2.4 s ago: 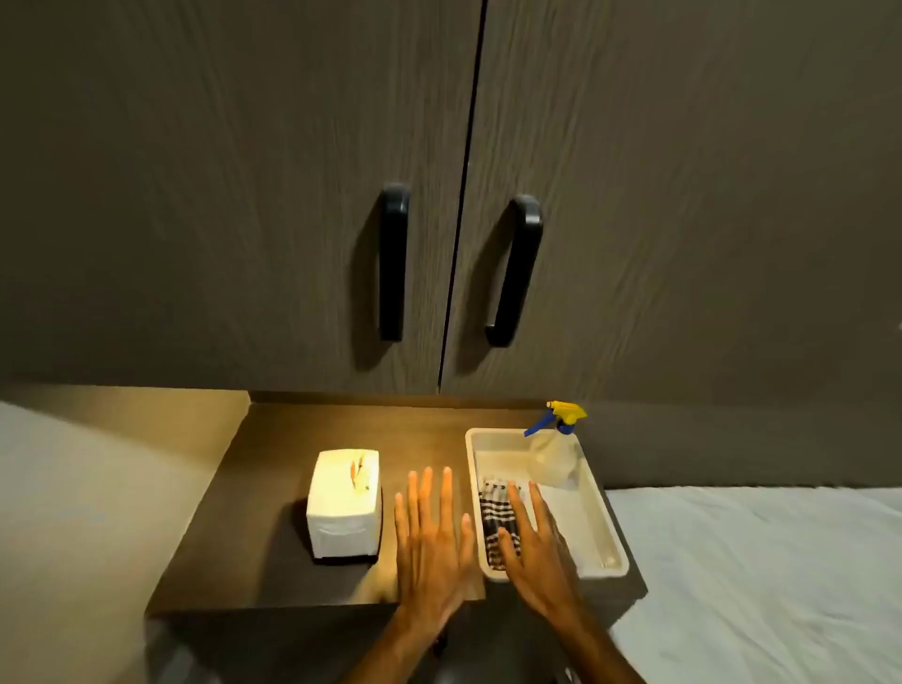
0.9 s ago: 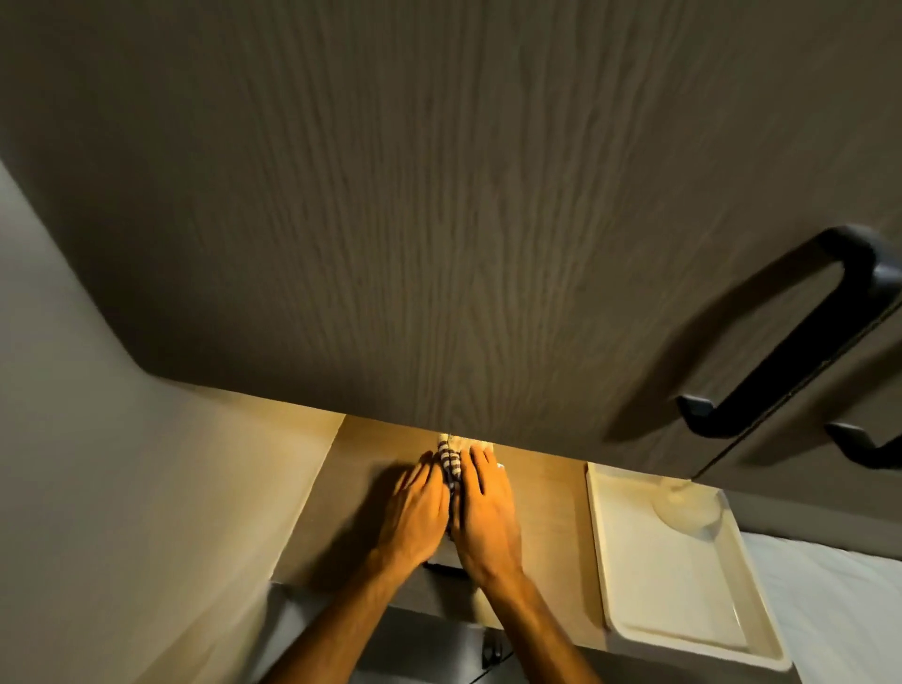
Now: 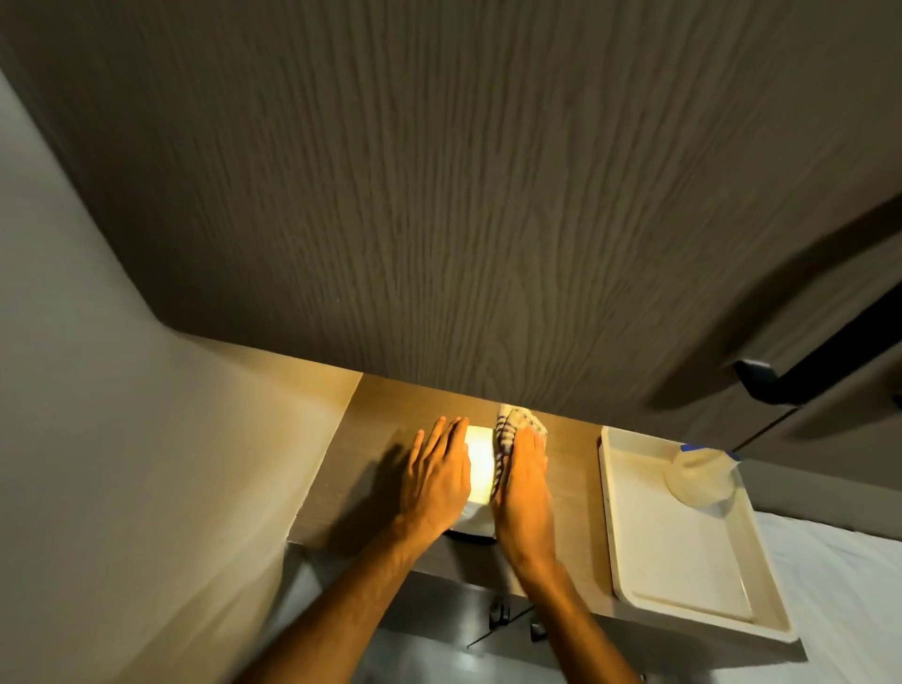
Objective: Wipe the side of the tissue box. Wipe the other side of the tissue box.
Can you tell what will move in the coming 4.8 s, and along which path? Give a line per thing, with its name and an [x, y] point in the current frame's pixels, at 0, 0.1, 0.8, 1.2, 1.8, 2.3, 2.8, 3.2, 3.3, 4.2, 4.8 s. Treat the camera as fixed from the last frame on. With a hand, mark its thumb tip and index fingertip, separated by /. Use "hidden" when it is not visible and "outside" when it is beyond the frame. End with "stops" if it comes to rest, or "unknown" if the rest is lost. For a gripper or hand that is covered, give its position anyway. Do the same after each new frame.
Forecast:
checkered rag: [513, 446] [508, 442] [482, 419] [488, 436] [476, 422] [481, 420] [487, 428] [508, 445] [490, 432] [552, 483] [520, 460]
left hand: [466, 455]/[459, 423] [466, 459]/[458, 421] [459, 452]/[458, 423] [462, 451]/[456, 424] [461, 452]/[456, 425] [462, 454]/[457, 424] [463, 458]/[456, 429] [464, 453]/[458, 423] [462, 451]/[457, 424] [506, 453]/[506, 434] [529, 447]/[512, 434]
right hand: [508, 458]/[515, 428] [484, 470]/[502, 430] [472, 438]/[475, 413] [463, 467]/[482, 427] [470, 435]/[471, 416] [468, 440]/[472, 414] [470, 456]/[482, 418] [483, 480]/[508, 442] [468, 465]/[487, 425] [571, 497]/[557, 486] [531, 480]/[525, 465]

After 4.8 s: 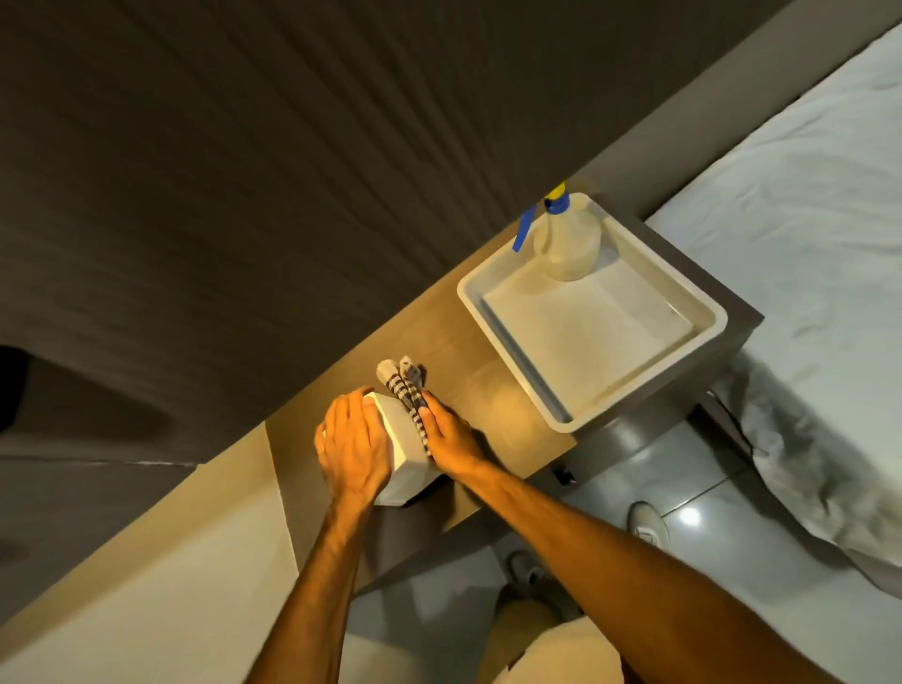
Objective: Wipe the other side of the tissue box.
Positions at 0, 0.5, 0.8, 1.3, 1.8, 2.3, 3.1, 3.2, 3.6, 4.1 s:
checkered rag: [409, 396] [400, 388] [378, 382] [374, 389] [397, 411] [429, 434] [380, 386] [403, 389] [376, 396] [407, 432]
left hand: [371, 405]/[370, 394] [369, 404]/[369, 396] [367, 402]/[370, 399] [375, 406]/[371, 402] [380, 409]/[367, 401] [368, 404]/[369, 396] [369, 406]/[368, 402] [368, 406]/[366, 399] [388, 415]/[363, 396] [377, 415]/[365, 397]
right hand: [424, 408]/[420, 392] [420, 400]/[413, 382] [397, 401]/[387, 379] [401, 408]/[395, 382] [413, 429]/[409, 399] [435, 461]/[434, 426] [399, 394]/[391, 380] [417, 399]/[411, 383] [388, 399]/[392, 373] [416, 463]/[418, 423]

